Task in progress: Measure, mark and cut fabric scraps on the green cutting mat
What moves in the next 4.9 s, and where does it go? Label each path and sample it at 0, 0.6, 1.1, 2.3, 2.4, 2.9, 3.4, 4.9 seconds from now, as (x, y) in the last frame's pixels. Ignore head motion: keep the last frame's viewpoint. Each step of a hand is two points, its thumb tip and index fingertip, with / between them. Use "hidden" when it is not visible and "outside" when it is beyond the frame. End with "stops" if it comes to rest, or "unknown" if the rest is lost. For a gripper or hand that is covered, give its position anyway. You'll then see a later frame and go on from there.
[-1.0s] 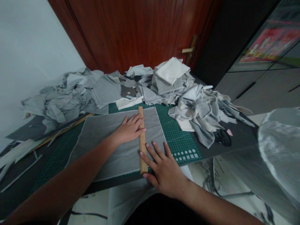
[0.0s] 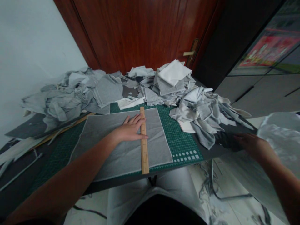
pink tailor's chalk: (196, 132) (160, 129) (145, 126) (146, 129) (146, 129) (146, 127) (145, 123) (146, 104)
left hand: (148, 137)/(145, 120) (148, 138)/(145, 120) (149, 141)/(146, 120) stops

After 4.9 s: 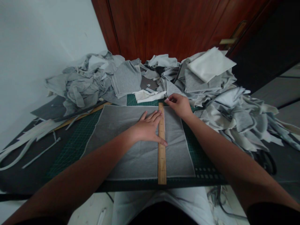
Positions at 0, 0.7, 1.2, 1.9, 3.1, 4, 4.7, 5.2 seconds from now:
wooden ruler: (162, 141) (162, 142) (162, 141) (162, 140) (162, 140) (163, 139) (162, 139) (147, 139)
pink tailor's chalk: (167, 99) (165, 121) (167, 124) (168, 137) (169, 162) (171, 173) (182, 187) (185, 167)
left hand: (168, 145)/(163, 114) (168, 144)/(163, 114) (167, 143)/(163, 115) (167, 142)/(163, 114) (167, 141)/(163, 115) (169, 142)/(164, 114) (167, 142)/(164, 115) (153, 131)/(155, 119)
right hand: (166, 102)/(166, 102) (164, 124)/(161, 121) (166, 128)/(164, 125) (168, 141)/(165, 138) (170, 169)/(165, 164) (172, 179)/(166, 175) (185, 197)/(181, 189) (186, 169)/(185, 170)

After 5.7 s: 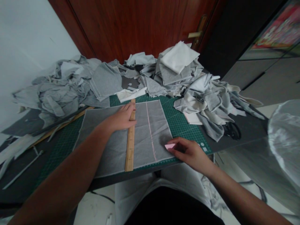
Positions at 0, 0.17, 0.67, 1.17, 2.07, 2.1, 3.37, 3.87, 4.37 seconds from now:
wooden ruler: (131, 134) (131, 135) (132, 133) (132, 131) (113, 137) (113, 138) (114, 145) stops
pink tailor's chalk: (170, 146) (169, 149) (164, 151) (212, 123) (239, 125) (240, 125) (244, 129) stops
black scissors: (232, 130) (232, 130) (232, 130) (232, 130) (232, 130) (232, 130) (275, 124) outside outside
grey rectangular fabric piece: (123, 136) (123, 136) (123, 136) (123, 136) (123, 136) (123, 136) (123, 136) (118, 143) (119, 142)
left hand: (135, 121)/(137, 111) (140, 125)/(140, 112) (146, 133)/(142, 112) (145, 132)/(143, 112) (121, 125)/(122, 118) (121, 125)/(122, 119) (144, 170)/(146, 168) (145, 169)/(145, 169) (143, 169)/(144, 171)
right hand: (169, 150)/(166, 146) (169, 153)/(165, 147) (164, 156)/(161, 150) (208, 126)/(211, 119) (242, 126)/(242, 123) (239, 127)/(239, 124) (279, 125)/(277, 131) outside/(198, 224) outside

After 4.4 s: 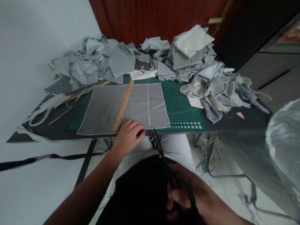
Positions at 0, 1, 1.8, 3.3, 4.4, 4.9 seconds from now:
black scissors: (165, 164) (160, 163) (154, 161) (154, 159) (151, 154) (151, 150)
right hand: (172, 197)/(162, 170) (159, 191)/(158, 168) (154, 182)/(154, 159) (148, 172)/(153, 159) (147, 171)/(152, 153) (147, 165)/(151, 153)

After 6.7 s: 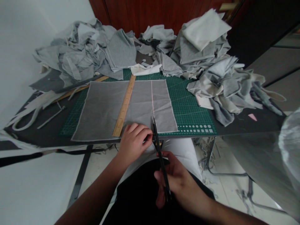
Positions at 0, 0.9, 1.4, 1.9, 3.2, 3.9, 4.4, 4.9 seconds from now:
black scissors: (160, 155) (161, 154) (159, 151) (160, 148) (157, 141) (156, 139) (156, 136) (154, 134)
right hand: (154, 171)/(155, 159) (157, 170)/(156, 156) (155, 164)/(155, 154) (155, 158)/(154, 150) (153, 149)/(152, 142) (151, 146)/(153, 139) (150, 142)/(160, 141) (148, 140)/(157, 139)

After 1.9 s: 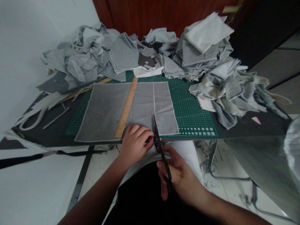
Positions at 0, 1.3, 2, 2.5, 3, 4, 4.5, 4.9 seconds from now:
black scissors: (161, 150) (158, 143) (158, 141) (158, 138) (156, 136) (155, 131) (155, 129) (155, 126)
right hand: (157, 160)/(156, 152) (155, 151)/(154, 144) (153, 148)/(155, 141) (152, 144)/(162, 143) (150, 142)/(159, 141) (150, 136)/(160, 136) (149, 135)/(159, 133) (150, 129)/(159, 130)

